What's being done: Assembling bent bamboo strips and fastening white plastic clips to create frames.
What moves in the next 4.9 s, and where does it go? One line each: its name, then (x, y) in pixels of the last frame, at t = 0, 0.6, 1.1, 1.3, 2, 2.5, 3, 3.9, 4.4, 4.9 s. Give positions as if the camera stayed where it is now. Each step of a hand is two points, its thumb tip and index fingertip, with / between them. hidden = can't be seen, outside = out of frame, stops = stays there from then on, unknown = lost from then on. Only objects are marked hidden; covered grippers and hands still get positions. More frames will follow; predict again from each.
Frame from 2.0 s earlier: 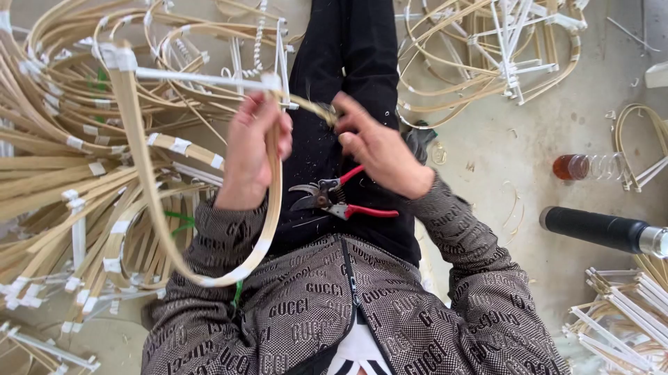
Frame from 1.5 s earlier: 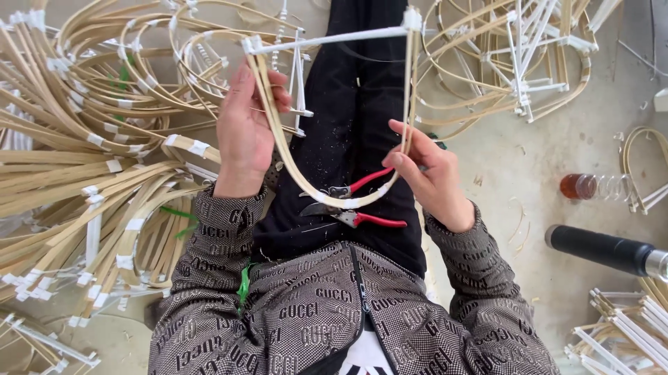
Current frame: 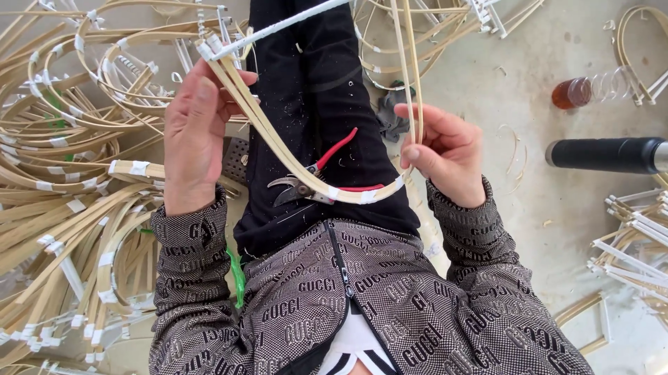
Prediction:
U-shaped bamboo frame with white crossbars: (329, 104) (309, 153) (413, 174) (404, 178) (360, 164) (453, 187) (595, 282) hidden hidden hidden
left hand: (207, 84)/(225, 54) (285, 69)/(283, 47) (339, 86)/(338, 50) (346, 95)/(347, 60) (392, 150)/(401, 140) (335, 131)/(337, 117) (174, 75)/(184, 72) unknown
right hand: (406, 147)/(402, 106) (415, 131)/(398, 114) (388, 104)/(393, 71) (361, 96)/(371, 66) (406, 145)/(395, 147) (501, 216)/(490, 217) (547, 270)/(554, 269) (254, 102)/(240, 92) (279, 126)/(266, 119) (296, 129)/(283, 121)

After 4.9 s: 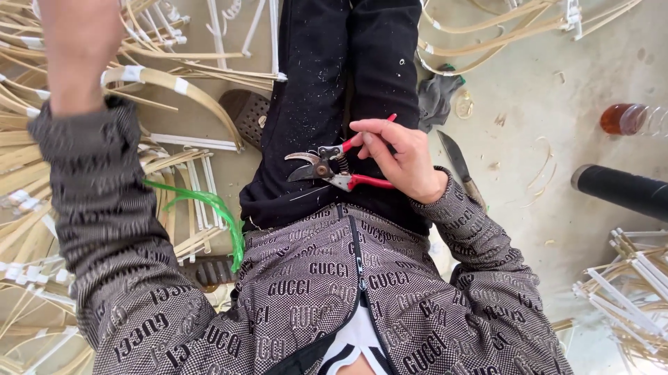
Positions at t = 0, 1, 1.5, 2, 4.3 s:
bent bamboo frame with partly bare crossbar: hidden (376, 92) (383, 100) (340, 78) (285, 56)
curly white plastic wrapping strip: hidden (435, 66) (387, 90) (378, 102) (339, 110)
left hand: outside (313, 112)/(320, 106) (360, 174)/(361, 149) (331, 146)/(337, 136) (285, 114)/(300, 93)
right hand: (366, 135)/(356, 123) (533, 62)/(468, 49) (397, 125)/(389, 121) (394, 85)/(383, 61) unknown

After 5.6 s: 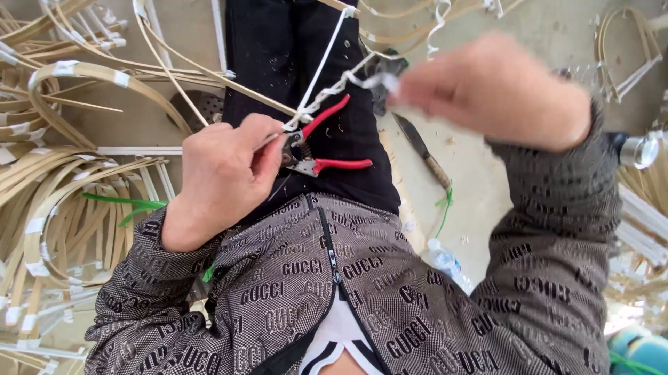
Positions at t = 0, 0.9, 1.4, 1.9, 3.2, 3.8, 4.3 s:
bent bamboo frame with partly bare crossbar: (261, 68) (274, 59) (283, 57) (239, 42) (285, 36) (350, 23) (313, 29)
curly white plastic wrapping strip: (360, 78) (386, 40) (403, 60) (376, 172) (323, 101) (329, 96) (326, 100)
left hand: (282, 136)/(275, 136) (288, 133)/(286, 125) (301, 134)/(298, 128) (269, 82)/(260, 79) (307, 91)/(303, 75) (295, 98)/(291, 87) (289, 88)/(285, 76)

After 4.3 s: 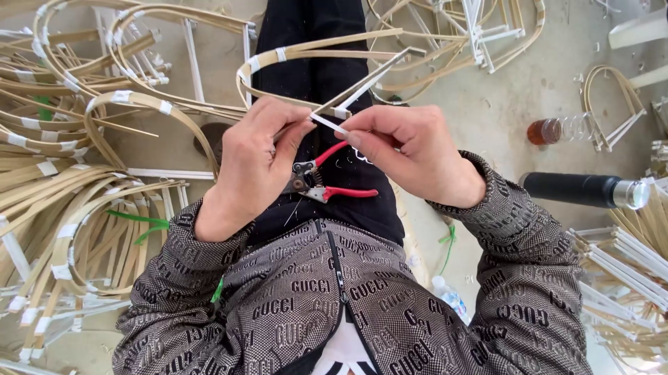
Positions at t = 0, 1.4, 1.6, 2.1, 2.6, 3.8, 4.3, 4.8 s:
bent bamboo frame with partly bare crossbar: (329, 73) (345, 76) (362, 98) (362, 79) (200, 23) (294, 58) (335, 79) (344, 119)
curly white plastic wrapping strip: (336, 129) (353, 144) (363, 147) (356, 144) (388, 81) (301, 114) (350, 128) (320, 113)
left hand: (306, 119)/(303, 108) (279, 110)/(282, 106) (302, 134)/(301, 131) (333, 142)/(334, 130) (184, 76)/(191, 72) (264, 105)/(268, 90) (276, 120)/(283, 102) (307, 149)/(310, 130)
right hand: (350, 137)/(344, 127) (352, 134)/(350, 131) (355, 110)/(348, 113) (366, 179)/(384, 164) (575, 119)/(580, 121) (300, 118)/(309, 111) (330, 100)/(328, 93) (327, 95)/(335, 92)

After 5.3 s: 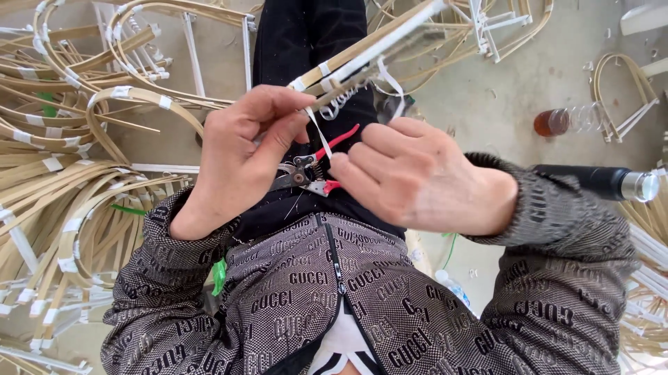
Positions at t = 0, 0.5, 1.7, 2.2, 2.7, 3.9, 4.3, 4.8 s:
bent bamboo frame with partly bare crossbar: (355, 68) (359, 70) (328, 71) (343, 99) (252, 55) (366, 109) (349, 56) (251, 45)
curly white plastic wrapping strip: (334, 120) (324, 122) (437, 111) (432, 169) (277, 44) (312, 143) (340, 123) (413, 82)
left hand: (301, 123)/(310, 103) (285, 118)/(290, 111) (261, 84)/(259, 79) (269, 94)/(267, 93) (160, 43)/(159, 49) (299, 127)/(301, 119) (271, 79)/(276, 57) (198, 34)/(192, 21)
right hand: (351, 180)/(349, 166) (322, 180)/(313, 169) (466, 138)/(486, 96) (474, 156)/(449, 153) (602, 97)/(582, 107) unknown

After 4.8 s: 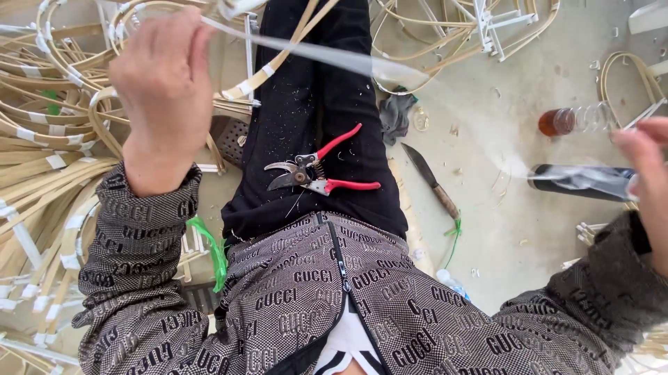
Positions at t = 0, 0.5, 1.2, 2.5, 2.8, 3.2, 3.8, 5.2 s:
bent bamboo frame with partly bare crossbar: (256, 47) (298, 49) (312, 59) (350, 105) (350, 74) (342, 80) (336, 92) (328, 89)
curly white plastic wrapping strip: (417, 83) (287, 76) (312, 57) (324, 83) (312, 102) (336, 104) (343, 120) (404, 28)
left hand: (204, 36)/(198, 23) (262, 65)/(259, 48) (263, 72)/(258, 56) (313, 121)/(304, 118) (311, 103)/(299, 90) (305, 92)/(300, 79) (303, 95)/(302, 75) (278, 82)/(266, 81)
right hand: (608, 143)/(621, 136) (305, 94)/(306, 60) (339, 51)/(339, 48) (337, 58)/(334, 57) (329, 143)/(326, 133) (376, 122)/(360, 112) (361, 85)/(332, 72) unknown

